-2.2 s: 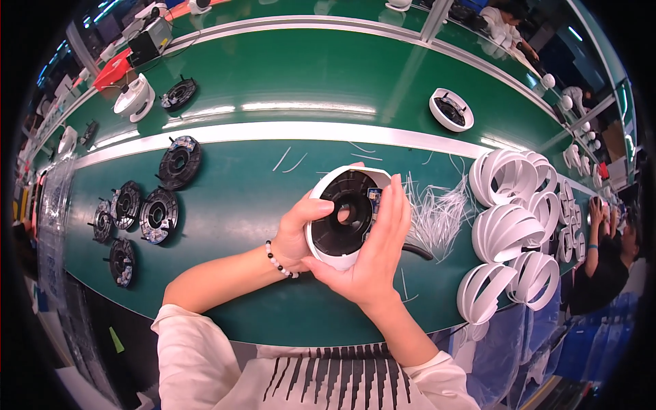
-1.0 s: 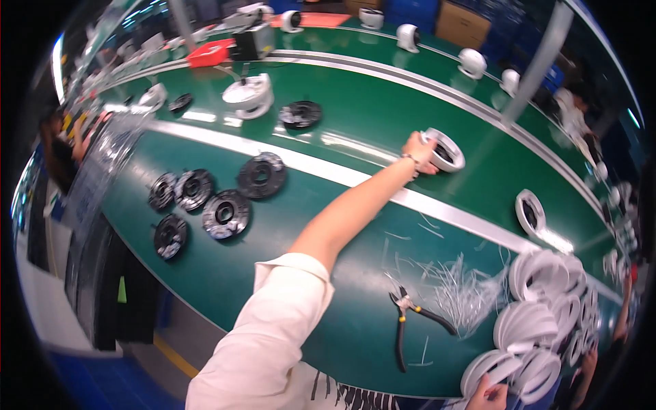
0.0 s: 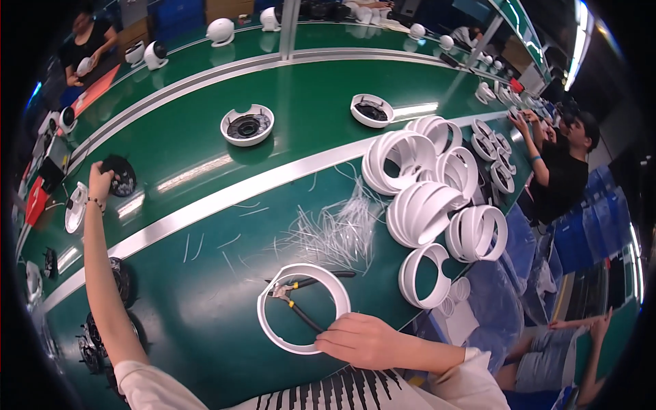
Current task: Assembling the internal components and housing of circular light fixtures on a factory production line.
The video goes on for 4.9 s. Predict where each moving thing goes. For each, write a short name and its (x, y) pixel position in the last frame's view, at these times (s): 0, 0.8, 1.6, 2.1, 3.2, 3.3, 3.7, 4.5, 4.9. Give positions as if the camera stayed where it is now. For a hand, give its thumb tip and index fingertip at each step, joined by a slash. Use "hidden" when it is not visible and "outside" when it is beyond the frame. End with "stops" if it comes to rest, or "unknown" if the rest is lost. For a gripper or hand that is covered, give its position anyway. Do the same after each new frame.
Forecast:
black disc with circuit board: (119, 176) (258, 244) (251, 277) (253, 274) (211, 154) stops
white plastic housing ring: (303, 307) (335, 279) (268, 273) (270, 266) (213, 154) stops
black disc with circuit board: (120, 280) (120, 280) (120, 280) (120, 280) (120, 280) (120, 280) (138, 260) (174, 262) (232, 263)
white plastic housing ring: (424, 275) (424, 275) (424, 275) (424, 275) (430, 273) (436, 272) (315, 310) (281, 350) (242, 297)
left hand: (105, 177)/(100, 165) (260, 234)/(246, 213) (236, 230)/(278, 226) (231, 246)/(280, 226) (206, 140)/(199, 134) (159, 173)/(156, 161) (120, 272)/(106, 253) (141, 276)/(133, 261) (183, 292)/(173, 273)
right hand: (339, 351)/(324, 342) (332, 317)/(368, 228) (276, 314)/(301, 221) (264, 306)/(302, 218) (430, 280)/(433, 282) (448, 285)/(450, 288) (338, 353)/(339, 351) (290, 391)/(258, 325) (223, 369)/(256, 261)

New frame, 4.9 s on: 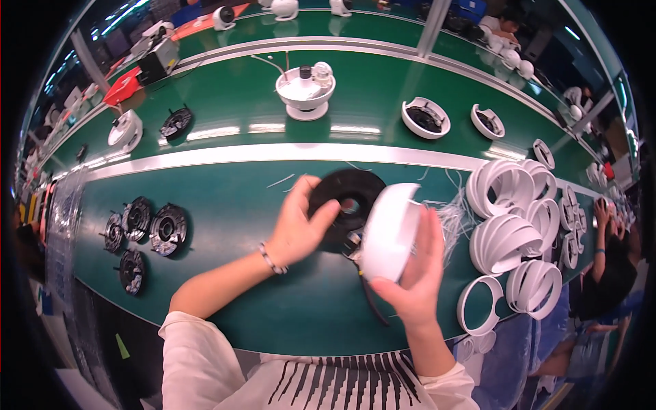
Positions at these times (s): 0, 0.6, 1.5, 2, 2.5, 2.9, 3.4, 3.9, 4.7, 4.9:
black disc with circuit board: (346, 210) (327, 228) (289, 213) (244, 114) (253, 110) stops
white plastic housing ring: (393, 234) (343, 232) (297, 213) (249, 115) (256, 110) stops
black and yellow cutting pliers: (369, 287) (369, 287) (369, 287) (316, 269) (349, 275) (384, 79) (373, 84) (382, 93) (285, 323) (266, 291)
black disc with circuit board: (176, 123) (176, 123) (176, 123) (176, 123) (176, 123) (176, 123) (176, 123) (176, 123) (243, 114) (253, 113)
left hand: (338, 208)/(334, 189) (306, 187)/(345, 195) (259, 181)/(299, 167) (227, 96)/(240, 99) (244, 71)/(233, 62) (320, 96)/(323, 88) (338, 70)/(337, 68) (352, 69)/(351, 68) (248, 106)/(244, 93) (255, 100)/(252, 88)
right hand: (369, 283)/(436, 208) (316, 280)/(401, 200) (267, 261)/(343, 198) (323, 321)/(334, 265) (363, 304)/(355, 265) (409, 89)/(389, 62) (384, 98)/(381, 75) (390, 107)/(393, 96) (278, 337)/(282, 310) (267, 320)/(277, 294)

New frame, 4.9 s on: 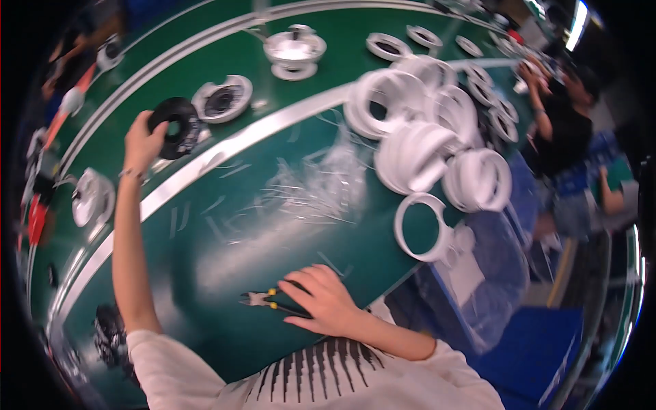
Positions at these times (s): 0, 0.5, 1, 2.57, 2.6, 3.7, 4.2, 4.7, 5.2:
black and yellow cutting pliers: (273, 299) (313, 289) stops
black disc with circuit board: (173, 128) (233, 155) (270, 161) (312, 192) (310, 194) (263, 228) (248, 223) (220, 212) (250, 129)
white plastic housing ring: (422, 227) (429, 231) (421, 241) (331, 193) (330, 194) (276, 229) (260, 225) (226, 210) (252, 130)
left hand: (167, 122)/(160, 114) (212, 155)/(214, 143) (256, 167)/(269, 151) (280, 157)/(327, 157) (279, 157)/(326, 157) (220, 174)/(271, 178) (217, 196)/(256, 194) (187, 192)/(220, 189) (216, 133)/(232, 124)
right hand: (294, 318)/(287, 285) (409, 253)/(418, 252) (420, 276)/(446, 241) (339, 252)/(346, 123) (341, 252)/(343, 123) (289, 273)/(247, 173) (242, 275)/(260, 176) (231, 247)/(213, 215) (254, 348)/(232, 304)

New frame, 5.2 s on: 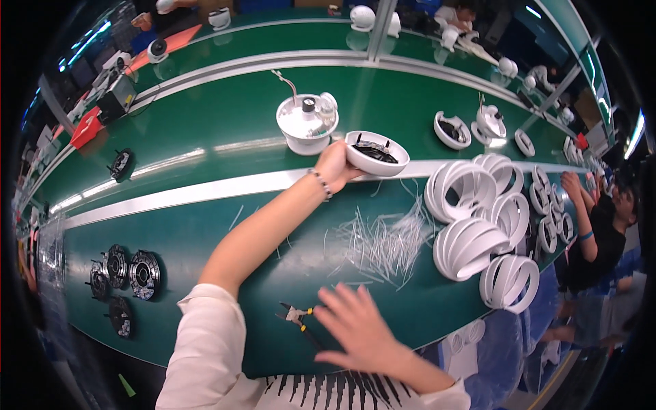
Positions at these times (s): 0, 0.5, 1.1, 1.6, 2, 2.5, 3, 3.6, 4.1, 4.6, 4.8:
black and yellow cutting pliers: (303, 320) (312, 319) (371, 279) (384, 275) (416, 274) (472, 168) (472, 164) (475, 170) (504, 264) (458, 305) (410, 313)
black disc with circuit board: (375, 153) (524, 136) stops
white plastic housing ring: (376, 155) (524, 136) stops
white dome base with motor and wires: (308, 122) (323, 113) (357, 107) (406, 123) (416, 132) (457, 172) (469, 177) (480, 172) (547, 132) (563, 123) (471, 104)
left hand: (351, 143)/(366, 142) (339, 116)/(343, 127) (365, 121)/(363, 115) (380, 141)/(382, 140) (381, 157)/(383, 145) (402, 197)/(401, 162) (411, 198)/(407, 164) (418, 193)/(415, 160) (424, 147)/(424, 95) (455, 112)/(460, 71) (419, 111)/(417, 109)
right hand: (322, 354)/(323, 307) (346, 340)/(335, 303) (415, 306)/(393, 259) (427, 287)/(403, 254) (445, 269)/(429, 251) (491, 188)/(500, 159) (488, 187)/(497, 161) (487, 194)/(497, 173) (486, 273)/(498, 257) (447, 317)/(459, 292) (414, 329)/(425, 297)

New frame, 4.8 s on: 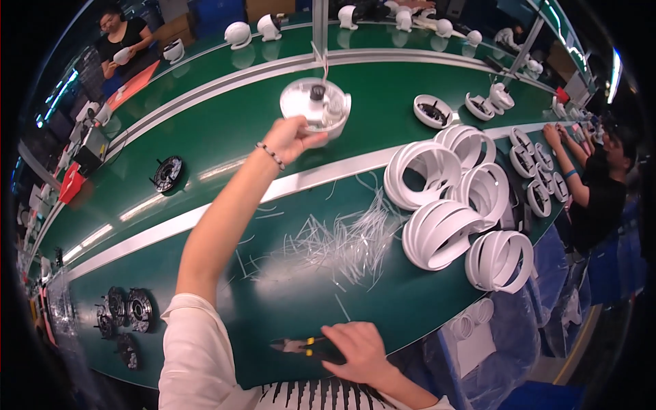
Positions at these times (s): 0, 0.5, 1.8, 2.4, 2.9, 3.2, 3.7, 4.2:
black and yellow cutting pliers: (309, 346) (291, 321) stops
white dome base with motor and wires: (315, 109) (346, 118) stops
black disc with circuit board: (168, 174) (168, 174) (218, 187) (267, 233) (267, 243) (270, 243) (273, 243) (292, 205)
white plastic housing ring: hidden hidden (323, 315) (301, 221) (291, 239) (289, 242) (285, 242) (295, 201)
left hand: (311, 122)/(315, 118) (311, 123)/(315, 128) (220, 170)/(209, 156) (259, 217)/(277, 205) (248, 214)/(282, 212) (246, 211)/(288, 211) (251, 223)/(282, 222) (261, 186)/(289, 181)
right hand: (329, 359)/(329, 330) (304, 341)/(308, 313) (322, 360)/(307, 299) (267, 262)/(323, 190) (272, 284)/(304, 205) (266, 283)/(297, 203) (253, 271)/(298, 202) (283, 254)/(316, 204)

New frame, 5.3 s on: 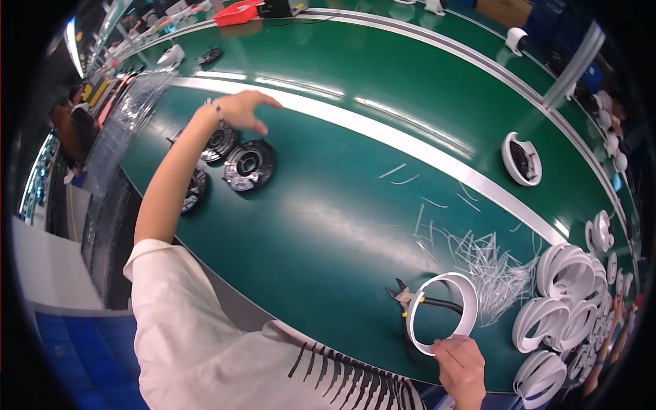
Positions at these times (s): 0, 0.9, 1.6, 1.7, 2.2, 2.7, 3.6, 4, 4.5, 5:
black disc with circuit board: (249, 165) (478, 184) (511, 243) (500, 244) (501, 250) (496, 262) (529, 164) (540, 175) stops
white plastic housing ring: (442, 314) (460, 300) (500, 258) (499, 259) (500, 253) (494, 262) (532, 166) (540, 175) stops
black disc with circuit board: (218, 142) (218, 142) (218, 142) (218, 142) (218, 142) (218, 142) (218, 142) (218, 142) (231, 143) (316, 162)
white plastic housing ring: hidden hidden hidden hidden hidden hidden (541, 321) (538, 328) (443, 305) (428, 319)
left hand: (264, 130)/(281, 104) (442, 161)/(444, 144) (474, 213)/(500, 222) (478, 193)/(499, 217) (480, 195)/(500, 230) (479, 200)/(496, 241) (496, 133)/(499, 139) (402, 110)/(407, 94) (227, 135)/(224, 121) (306, 149)/(311, 121)
right hand: (442, 355)/(441, 349) (425, 323)/(482, 262) (447, 280)/(522, 243) (461, 284)/(523, 243) (438, 266)/(522, 243) (434, 280)/(517, 235) (532, 325)/(533, 340) (530, 340)/(537, 343) (453, 344)/(452, 337) (409, 358)/(465, 304)

